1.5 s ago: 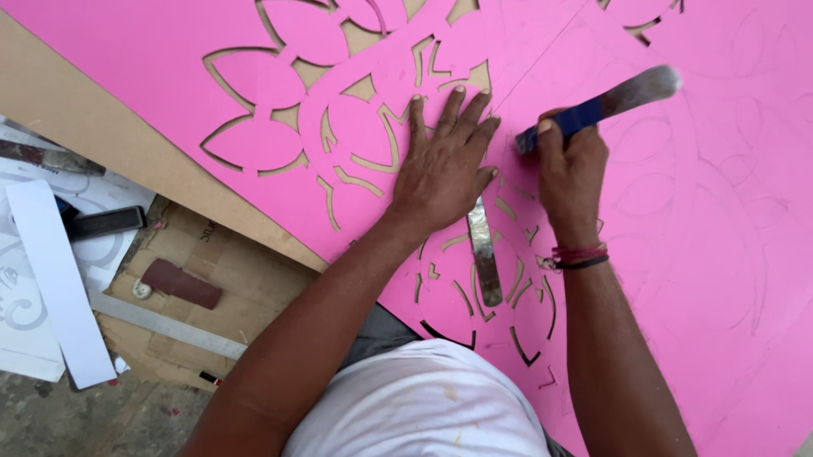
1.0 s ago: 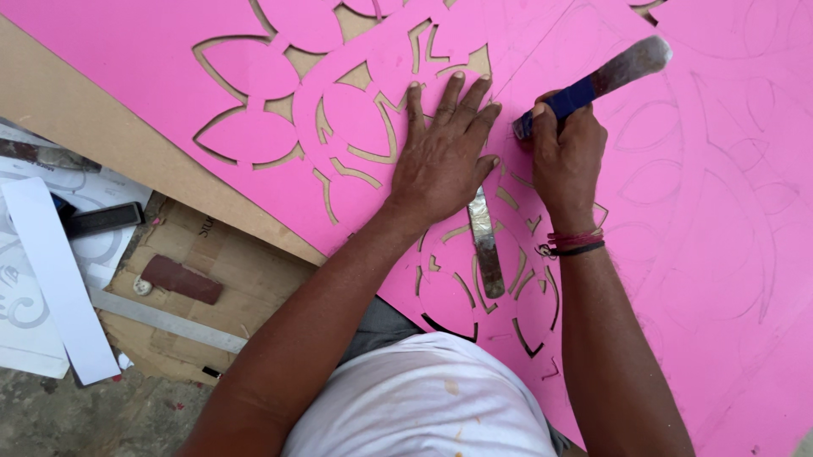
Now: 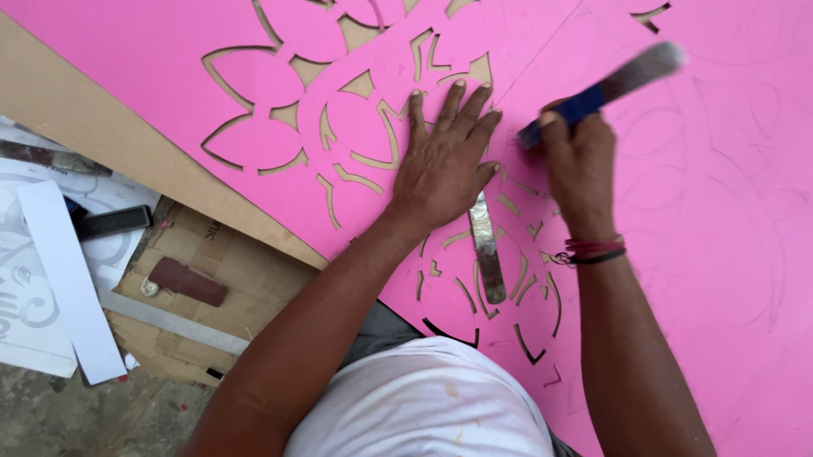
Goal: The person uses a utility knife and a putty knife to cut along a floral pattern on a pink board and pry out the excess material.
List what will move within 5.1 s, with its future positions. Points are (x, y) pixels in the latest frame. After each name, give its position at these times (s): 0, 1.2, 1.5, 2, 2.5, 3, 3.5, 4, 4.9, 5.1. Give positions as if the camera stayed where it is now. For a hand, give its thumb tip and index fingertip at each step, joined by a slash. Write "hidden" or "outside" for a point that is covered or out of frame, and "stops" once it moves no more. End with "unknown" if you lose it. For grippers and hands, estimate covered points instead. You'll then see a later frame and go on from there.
cutting knife with blue taped grip: (600, 95) (510, 103) (543, 89) (554, 108) (532, 127) (535, 115) (586, 88) (553, 102) (532, 102) (534, 109)
right hand: (546, 113)/(542, 116) (519, 130)/(513, 119) (530, 119)/(521, 109) (531, 140)/(521, 130) (525, 143)/(513, 136) (532, 137)/(524, 128) (544, 127)/(536, 120) (527, 133)/(520, 123) (527, 134)/(543, 132) (532, 137)/(543, 132)

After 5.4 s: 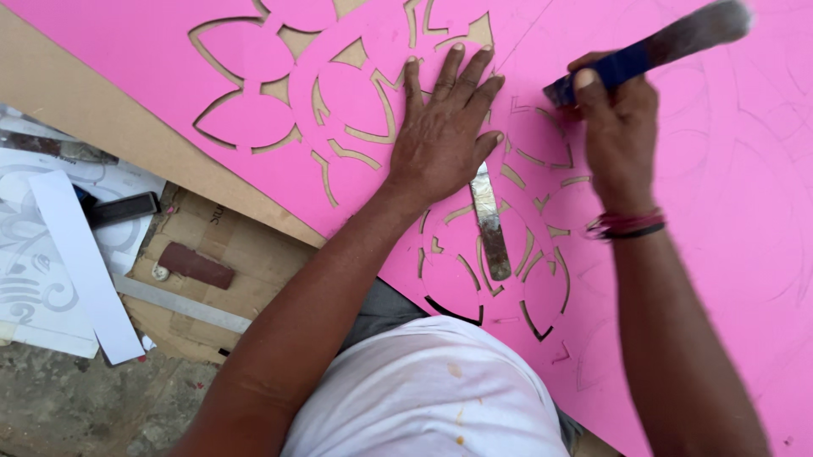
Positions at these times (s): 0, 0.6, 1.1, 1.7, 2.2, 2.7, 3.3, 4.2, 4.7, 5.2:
cutting knife with blue taped grip: (645, 56) (623, 57) (597, 59) (608, 73) (585, 87) (636, 109) (635, 107) (633, 116) (632, 112) (633, 109)
left hand: (499, 137)/(497, 76) (499, 134)/(496, 72) (497, 134)/(494, 71) (493, 130)/(489, 67) (492, 127)/(493, 64) (531, 79)/(540, 78) (521, 71)/(527, 70) (532, 68)/(538, 63) (496, 82)/(512, 77) (514, 84)/(521, 77)
right hand: (579, 68)/(572, 70) (566, 75)/(562, 81) (560, 77)/(558, 78) (556, 86)/(550, 84) (550, 90)/(544, 83) (590, 97)/(585, 93) (590, 95)/(581, 93) (590, 99)/(585, 92) stops

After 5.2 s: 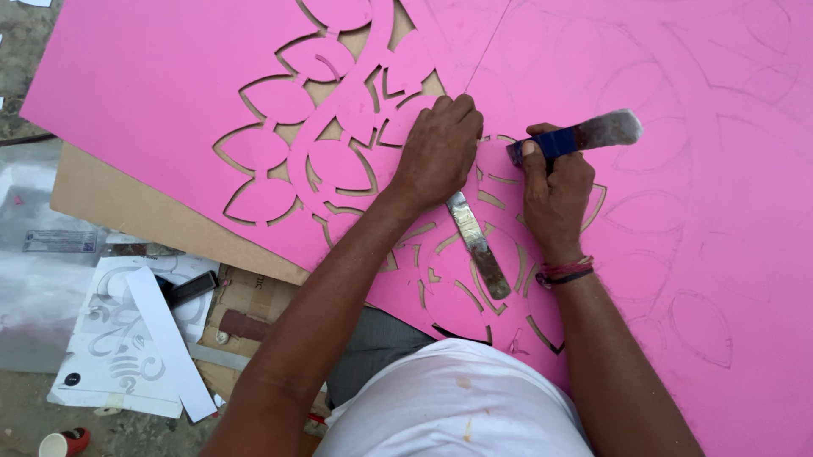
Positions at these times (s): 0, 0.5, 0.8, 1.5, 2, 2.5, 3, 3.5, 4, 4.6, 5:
cutting knife with blue taped grip: (574, 138) (572, 139) (572, 140) (578, 153) (515, 111) (505, 116) (481, 116) (496, 121) (508, 100) (497, 119) (491, 119)
left hand: (471, 144)/(474, 138) (474, 141)/(472, 134) (475, 143)/(473, 134) (454, 196)/(457, 182) (484, 184)/(455, 123) (485, 185)/(457, 124) (487, 184)/(460, 125) stops
right hand: (530, 143)/(529, 134) (529, 140)/(529, 132) (530, 142)/(529, 134) (529, 152)/(528, 136) (490, 136)/(480, 133) (485, 147)/(473, 140) (487, 146)/(495, 141) (498, 147)/(490, 142) (492, 135)/(483, 130) (486, 145)/(476, 140) (488, 144)/(481, 138)

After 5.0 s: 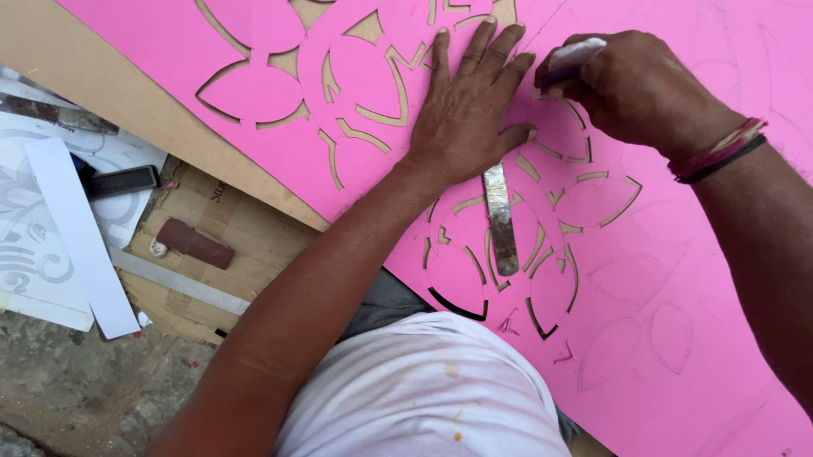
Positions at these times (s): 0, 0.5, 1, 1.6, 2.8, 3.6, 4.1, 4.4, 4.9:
cutting knife with blue taped grip: (568, 63) (620, 58) (721, 182) (690, 267) hidden hidden hidden hidden hidden
flat metal putty knife blade: (499, 217) (499, 217) (499, 217) (499, 217) (514, 212) (518, 238) (538, 244) (562, 252) (551, 222)
left hand: (533, 139)/(527, 53) (532, 142)/(527, 59) (527, 145)/(529, 78) (540, 227)/(541, 149) (488, 202)/(523, 173) (502, 208)/(513, 208) (519, 241)/(515, 225) (550, 244)/(545, 234) (536, 217)/(538, 206)
right hand: (551, 94)/(544, 83) (575, 86)/(567, 78) (658, 165)/(653, 155) (645, 242)/(649, 225) (763, 377)/(769, 373) (744, 358)/(747, 354) (747, 372)/(749, 369) (742, 375)/(744, 373) (747, 368)/(748, 366)

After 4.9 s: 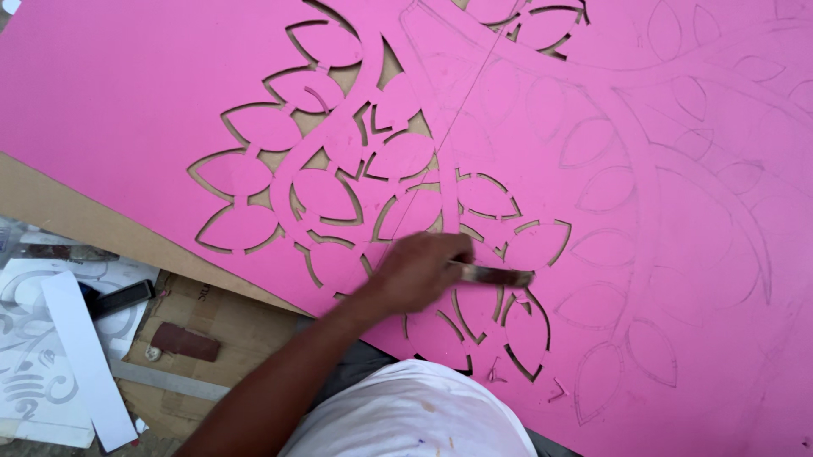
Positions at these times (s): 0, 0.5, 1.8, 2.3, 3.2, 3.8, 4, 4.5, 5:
cutting knife with blue taped grip: hidden (693, 239) (535, 101) (504, 114) (478, 105) (489, 128) (537, 98) (520, 87) (513, 80)
flat metal putty knife blade: (486, 274) (440, 303) stops
left hand: (464, 273)/(465, 263) (437, 203)/(438, 182) (449, 166)/(421, 93) (450, 166)/(423, 94) (447, 164)/(427, 96) (447, 169)/(424, 97) stops
right hand: (739, 384)/(742, 381) (640, 225)/(641, 214) (482, 110)/(482, 110) (471, 137)/(463, 135) (477, 136)/(480, 133) (473, 146)/(458, 138) (477, 122)/(474, 120) (478, 108)/(478, 109) (476, 107)/(473, 106)

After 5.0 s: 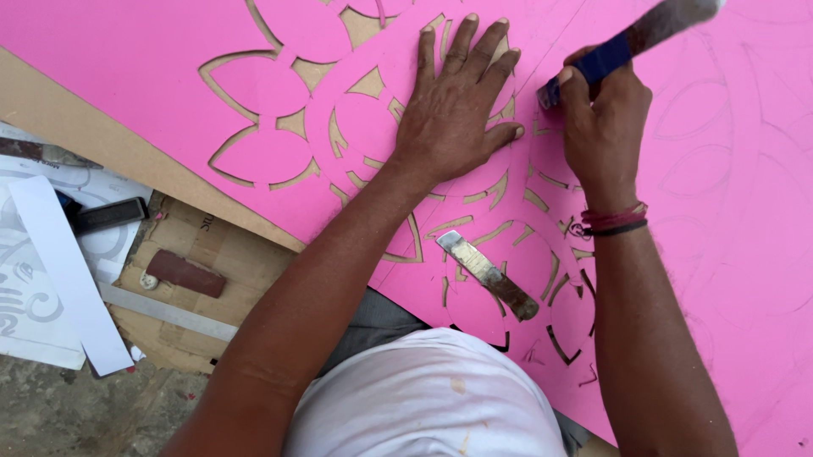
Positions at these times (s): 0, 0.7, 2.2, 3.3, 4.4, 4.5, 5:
cutting knife with blue taped grip: (626, 46) (604, 50) (638, 54) (604, 38) (641, 68) (640, 67) (623, 40)
right hand: (573, 70)/(568, 68) (566, 74)/(565, 81) (578, 72)/(574, 78) (557, 74)/(561, 81) (579, 81)/(577, 85) (580, 80)/(577, 83) (575, 73)/(578, 76)

